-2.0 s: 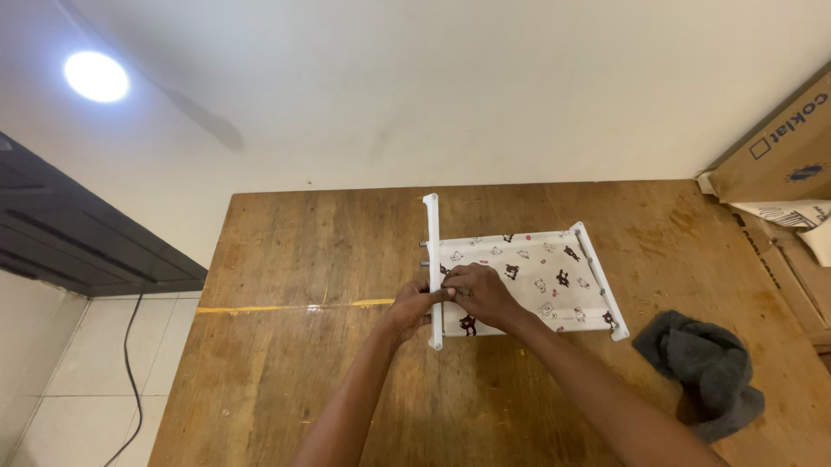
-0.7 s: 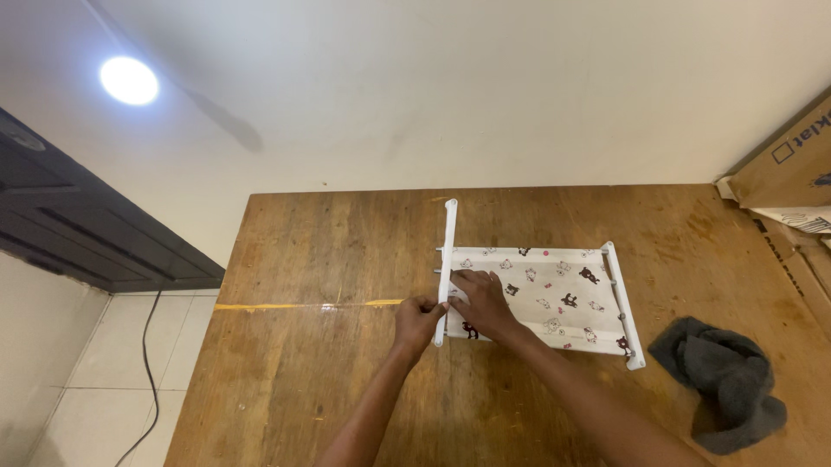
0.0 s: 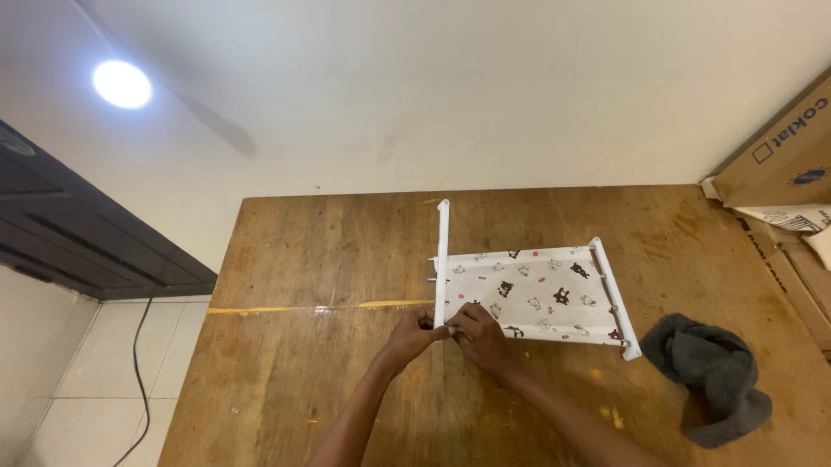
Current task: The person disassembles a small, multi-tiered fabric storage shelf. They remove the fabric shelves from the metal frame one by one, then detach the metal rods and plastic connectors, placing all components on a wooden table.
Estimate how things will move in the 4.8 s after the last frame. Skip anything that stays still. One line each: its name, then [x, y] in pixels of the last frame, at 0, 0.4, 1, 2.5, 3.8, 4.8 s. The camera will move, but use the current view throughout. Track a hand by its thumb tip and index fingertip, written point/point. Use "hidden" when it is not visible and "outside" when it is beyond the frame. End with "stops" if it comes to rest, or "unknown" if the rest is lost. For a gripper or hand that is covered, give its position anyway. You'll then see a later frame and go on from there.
white plastic connector bracket: [441, 266] [435, 267] [420, 264] [368, 252] [289, 275] [289, 275]
white plastic connector bracket: [614, 297] [606, 297] [608, 299] [611, 276] [611, 276] [601, 295]
white cartoon-print fabric shelf cover: [528, 293] [521, 291] [519, 292] [533, 278] [533, 278] [504, 297]
left hand: [453, 330]/[447, 325] [453, 324]/[449, 321] [455, 325]/[446, 319] [287, 265]/[286, 260] [323, 271]/[313, 259] [423, 312]/[399, 308]
right hand: [451, 331]/[452, 325] [450, 328]/[449, 323] [450, 329]/[452, 322] [438, 251]/[439, 247] [436, 259]/[434, 246] [601, 317]/[607, 311]

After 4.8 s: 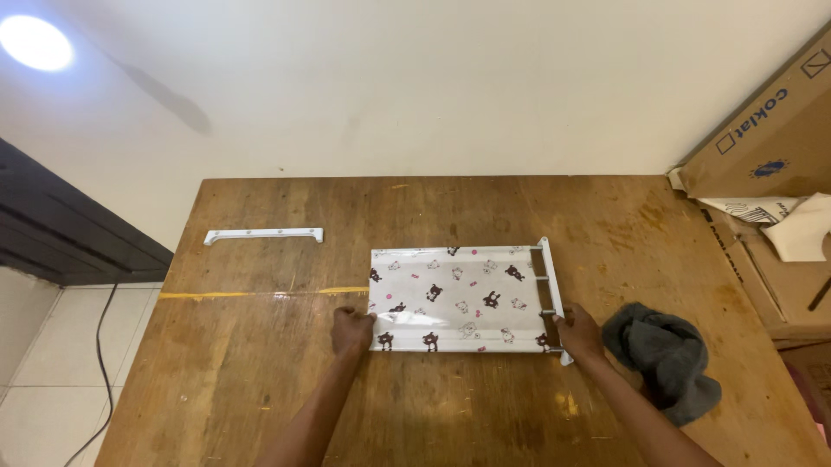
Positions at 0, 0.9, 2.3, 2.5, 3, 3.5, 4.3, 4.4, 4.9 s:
white plastic connector bracket: [554, 296] [530, 333] [530, 333] [530, 333] [530, 333] [530, 333] [548, 340] [549, 336] [545, 314]
white cartoon-print fabric shelf cover: [457, 298] [407, 304] [403, 240] [427, 215] [459, 236] [467, 230] [458, 226] stops
silver metal rod: hidden [418, 284] [418, 284] [418, 284] [418, 284] [418, 284] [443, 280] [445, 278] [444, 268]
silver metal rod: hidden [438, 318] [438, 318] [438, 318] [438, 318] [438, 318] [449, 319] [450, 316] [447, 302]
silver metal rod: hidden [436, 356] [436, 356] [436, 356] [436, 356] [436, 356] [449, 356] [451, 353] [452, 337]
silver metal rod: hidden [438, 394] [438, 394] [438, 394] [438, 394] [438, 394] [451, 398] [454, 395] [460, 374]
left hand: [373, 314]/[350, 310] [320, 320]/[318, 325] [302, 214]/[295, 200] [335, 215]/[321, 179] [382, 268]/[362, 253] [408, 264]/[398, 248] [395, 305]/[382, 277] [395, 302]/[383, 276] [402, 315]/[386, 287]
right hand: [555, 317]/[561, 311] [513, 306]/[531, 285] [495, 241]/[490, 253] [520, 206]/[519, 211] [537, 261]/[548, 251] [550, 249]/[553, 244] [540, 319]/[544, 312] [543, 320]/[546, 314] [536, 303]/[534, 300]

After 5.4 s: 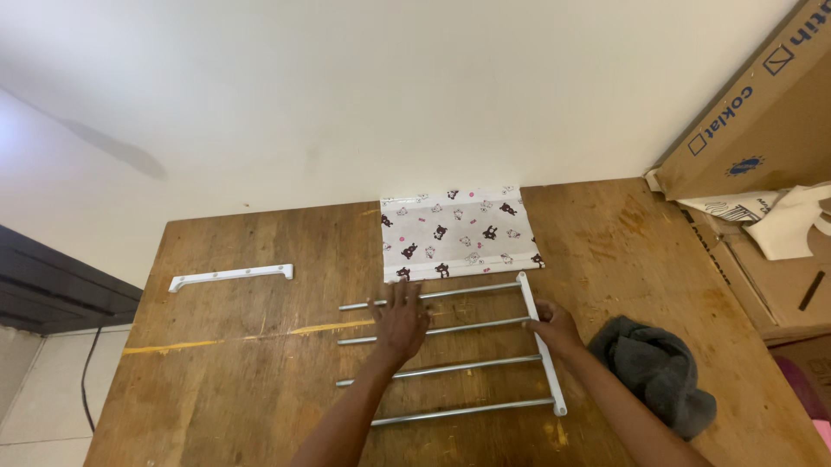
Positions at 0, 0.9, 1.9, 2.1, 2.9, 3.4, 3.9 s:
white plastic connector bracket: [540, 340] [545, 323] [490, 374] [465, 415] stops
silver metal rod: [435, 294] [392, 272] [314, 301] [303, 296] [204, 260] [199, 226] [218, 221]
silver metal rod: [438, 331] [417, 297] [396, 342] [427, 343] stops
silver metal rod: [439, 370] [438, 343] [403, 386] [414, 378] stops
silver metal rod: [452, 413] [443, 384] [404, 430] [416, 419] [416, 419] [416, 419] hidden
left hand: [429, 312]/[417, 284] [525, 254]/[531, 237] [445, 304]/[468, 298] [437, 304]/[452, 293] [204, 276]/[183, 256] [168, 259]/[164, 248] [182, 245]/[173, 242]
right hand: [527, 321]/[532, 305] [550, 245]/[539, 257] [486, 305]/[487, 312] [476, 292]/[470, 291] [403, 233]/[410, 231] [353, 219]/[358, 223] [340, 229]/[341, 226]

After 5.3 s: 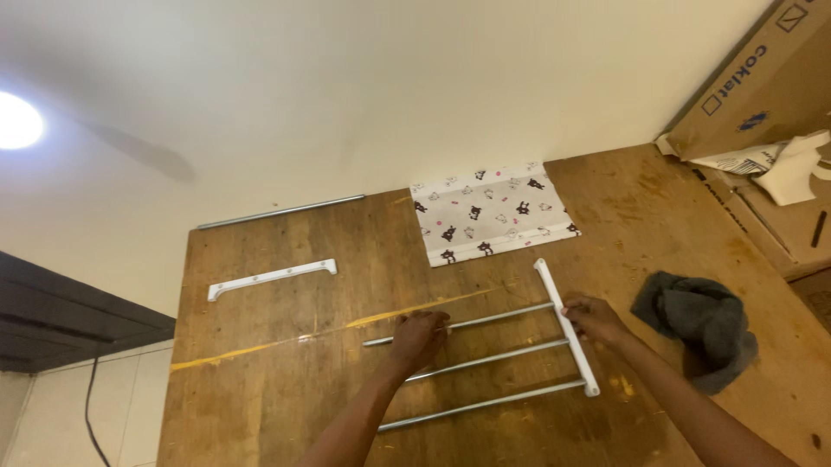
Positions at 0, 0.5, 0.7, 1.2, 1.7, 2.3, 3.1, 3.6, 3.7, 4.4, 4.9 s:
white plastic connector bracket: [566, 326] [570, 298] [570, 272] [585, 269] [582, 275] [550, 317] [523, 265] stops
silver metal rod: [461, 324] [453, 280] [421, 250] [411, 255] [407, 274] [394, 283] [383, 297] [422, 291] [413, 290] [343, 223] [287, 223]
silver metal rod: [478, 362] [459, 323] [424, 304] [434, 320] [425, 333] [449, 334] [466, 321] stops
silver metal rod: [483, 405] [462, 370] [461, 350] [478, 359] [468, 368] [452, 371] [465, 361] stops
left hand: [446, 331]/[446, 319] [445, 296]/[447, 284] [500, 252]/[498, 241] [553, 233]/[546, 236] [543, 246]/[522, 254] [496, 278]/[499, 265] [471, 294]/[489, 280] [300, 336]/[244, 321] [288, 338]/[249, 321] [221, 268]/[215, 251] [203, 261]/[195, 249]
right hand: [565, 310]/[565, 307] [561, 277]/[549, 279] [563, 249]/[548, 251] [574, 247]/[558, 243] [577, 257]/[562, 254] [546, 300]/[537, 301] [513, 280]/[508, 283] [568, 246]/[562, 245] [558, 245]/[554, 243] [473, 200]/[474, 196] [388, 221]/[394, 206]

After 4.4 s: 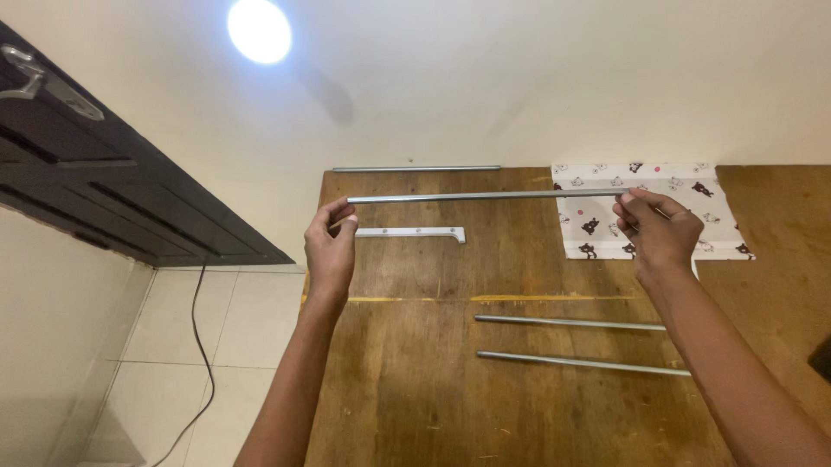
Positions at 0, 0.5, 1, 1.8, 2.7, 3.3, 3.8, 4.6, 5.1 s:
white plastic connector bracket: [693, 271] [693, 271] [693, 271] [693, 271] [670, 345] [774, 299] [785, 292] [667, 324] [682, 308]
silver metal rod: [487, 196] [405, 187] [396, 190] [386, 187] stops
silver metal rod: [584, 323] [584, 323] [584, 323] [584, 323] [548, 353] [561, 310] [570, 300] [588, 322] [568, 293]
silver metal rod: [591, 363] [591, 363] [591, 363] [591, 363] [555, 394] [561, 361] [559, 383] [571, 364] [572, 354]
left hand: [352, 218]/[347, 200] [317, 208]/[309, 195] [321, 206]/[316, 199] [350, 245]/[351, 239] [485, 342]/[492, 332] [726, 317]/[714, 309] [755, 320]/[732, 313] [692, 340]/[712, 328] [693, 326]/[709, 326]
right hand: [627, 199]/[627, 194] [503, 204]/[509, 190] [485, 200]/[489, 190] [597, 268]/[601, 249] [663, 354]/[653, 348] [761, 317]/[737, 315] [782, 327]/[755, 316] [671, 339]/[660, 335] [718, 322]/[705, 318]

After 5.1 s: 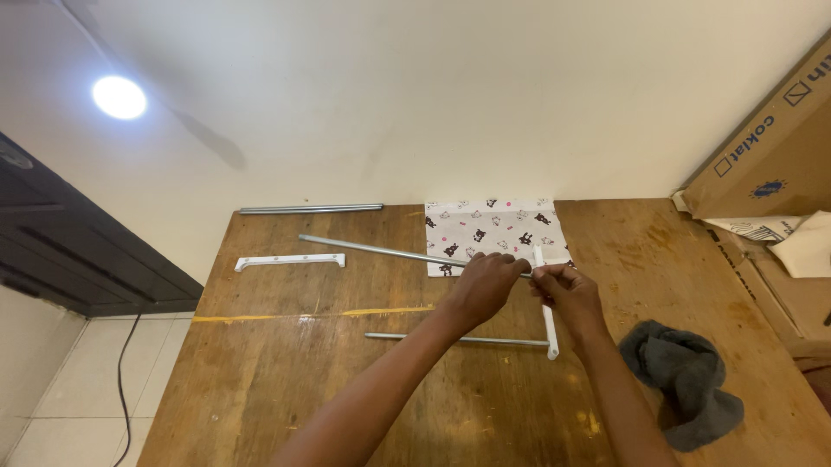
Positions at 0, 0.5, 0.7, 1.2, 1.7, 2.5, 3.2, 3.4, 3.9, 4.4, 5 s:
white plastic connector bracket: [547, 306] [547, 306] [547, 306] [547, 306] [547, 306] [547, 306] [547, 306] [553, 258] [539, 245] [563, 192] [571, 214]
silver metal rod: [418, 256] [486, 248] [459, 246] [366, 238] [324, 205] [322, 204] [303, 202] stops
silver metal rod: [464, 340] [464, 340] [464, 340] [464, 340] [464, 340] [464, 340] [464, 340] [472, 301] [455, 300] [423, 261] [430, 275]
left hand: [510, 273]/[522, 272] [379, 245]/[373, 240] [348, 246]/[331, 234] [253, 248]/[250, 242] [239, 226]/[239, 216] [238, 212]/[259, 216] [342, 257]/[347, 253] [395, 299]/[398, 284] [443, 300]/[444, 287] [575, 270]/[579, 255] [571, 279]/[568, 278]
right hand: [539, 272]/[536, 273] [626, 251]/[621, 250] [599, 246]/[594, 248] [489, 232]/[495, 233] [420, 210]/[423, 203] [398, 209]/[404, 200] [534, 259]/[537, 249] [561, 287]/[568, 281] [558, 279]/[553, 283] [597, 255]/[586, 256] [601, 264]/[590, 266]

